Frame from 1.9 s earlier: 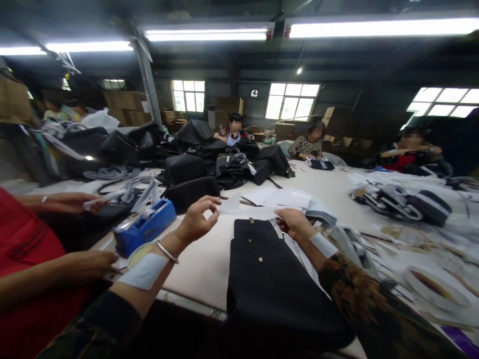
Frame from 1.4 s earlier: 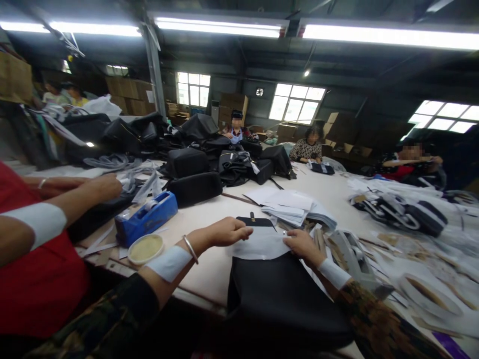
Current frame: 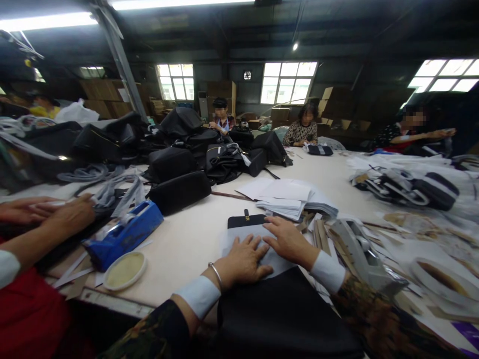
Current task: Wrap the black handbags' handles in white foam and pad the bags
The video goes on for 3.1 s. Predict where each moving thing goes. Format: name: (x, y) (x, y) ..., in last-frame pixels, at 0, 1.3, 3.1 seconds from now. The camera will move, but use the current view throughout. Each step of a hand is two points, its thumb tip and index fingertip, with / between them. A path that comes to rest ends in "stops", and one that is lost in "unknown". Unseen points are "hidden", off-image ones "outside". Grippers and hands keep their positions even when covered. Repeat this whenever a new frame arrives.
thin white tissue sheet: (262, 251) (268, 257) (270, 264)
right hand: (266, 240)/(264, 229) (278, 286)/(276, 289) (283, 266)/(279, 256)

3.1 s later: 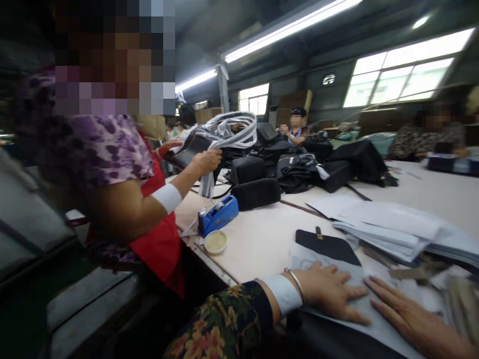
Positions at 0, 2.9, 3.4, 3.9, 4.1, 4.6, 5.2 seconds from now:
rolled white foam stick: hidden hidden hidden (424, 276) (319, 248) (320, 258) (312, 257)
left hand: (372, 324)/(367, 287) (347, 287)/(353, 273) (355, 295)/(359, 276) (372, 313)/(369, 282) (372, 312)/(367, 279) (369, 307)/(356, 271) (358, 297)/(347, 257)
right hand: (372, 301)/(363, 288) outside unknown

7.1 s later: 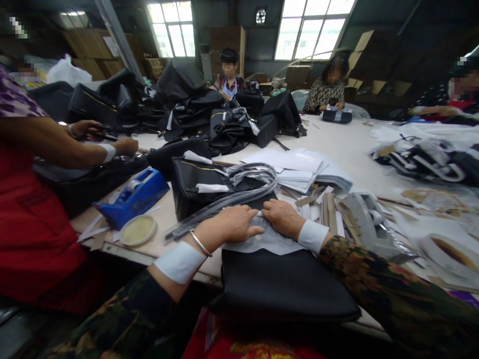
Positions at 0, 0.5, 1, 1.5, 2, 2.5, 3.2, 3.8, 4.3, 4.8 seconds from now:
black handbag with flap and clasp: (278, 269) (278, 269) (278, 269) (275, 263) (271, 263) (274, 265) (269, 276) (262, 288) (270, 285) (277, 283)
thin white tissue sheet: (266, 237) (269, 233) (271, 233) (277, 241) stops
left hand: (264, 232)/(258, 216) (266, 229)/(265, 213) (266, 227)/(265, 212) (269, 237)/(265, 213) (268, 235)/(264, 212) (268, 238)/(265, 215) (268, 246)/(264, 222) (267, 244)/(263, 220) (269, 243)/(268, 217) (262, 261)/(263, 238)
right hand: (265, 217)/(267, 218) (280, 218)/(284, 216) (275, 214)/(276, 216) (256, 194)/(249, 188) (248, 197)/(250, 186) (259, 191)/(263, 182) unknown

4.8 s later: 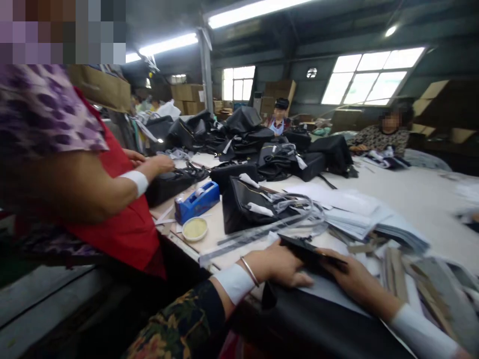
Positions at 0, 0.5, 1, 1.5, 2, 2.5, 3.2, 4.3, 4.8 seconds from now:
black handbag with flap and clasp: (329, 321) (343, 327) (346, 329) (343, 334) (334, 331) (333, 331) (335, 334) (332, 333) (319, 335)
thin white tissue sheet: (322, 287) (322, 287) (322, 287) (322, 287) (322, 287) (322, 287) (322, 287) (322, 287) (288, 272)
left hand: (314, 290)/(312, 268) outside/(325, 316) outside/(308, 326) outside/(314, 326) outside/(302, 303) outside/(297, 298) outside/(298, 301) outside/(298, 306) (274, 247)/(270, 257)
right hand: (320, 262)/(312, 255) (318, 266)/(311, 260) (316, 271)/(314, 268) (304, 267)/(313, 273) (305, 265)/(317, 280) (309, 262)/(316, 272) (305, 268)/(312, 276) (310, 276)/(306, 276) (306, 304)/(300, 274)

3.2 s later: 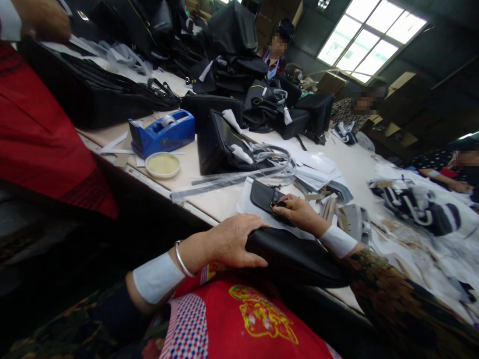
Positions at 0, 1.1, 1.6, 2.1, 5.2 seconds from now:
black handbag with flap and clasp: (292, 249) (291, 248) (273, 247) (264, 257) (342, 157)
thin white tissue sheet: (260, 212) (260, 212) (257, 213) (266, 227) hidden
left hand: (266, 268)/(271, 230) (265, 270)/(270, 233) (255, 189)/(246, 199) (281, 224)/(269, 218) (275, 126)/(265, 125)
right hand: (275, 209)/(278, 214) (280, 213)/(274, 214) (271, 233)/(270, 212) (273, 251)/(281, 225) unknown

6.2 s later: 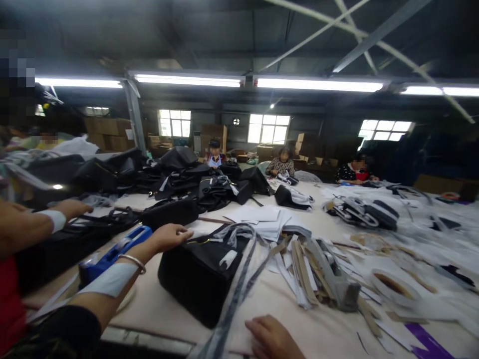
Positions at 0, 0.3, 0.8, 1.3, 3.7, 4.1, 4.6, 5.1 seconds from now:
black handbag with gold zipper and wrapped handles: (202, 271) (210, 284) (234, 293) (240, 323) (257, 289) stops
left hand: (192, 233)/(187, 236) (178, 252)/(180, 259) (196, 319)/(199, 310) outside unknown
right hand: (257, 348)/(245, 328) (251, 354)/(246, 339) (291, 351)/(290, 340) (288, 303)/(277, 313) unknown

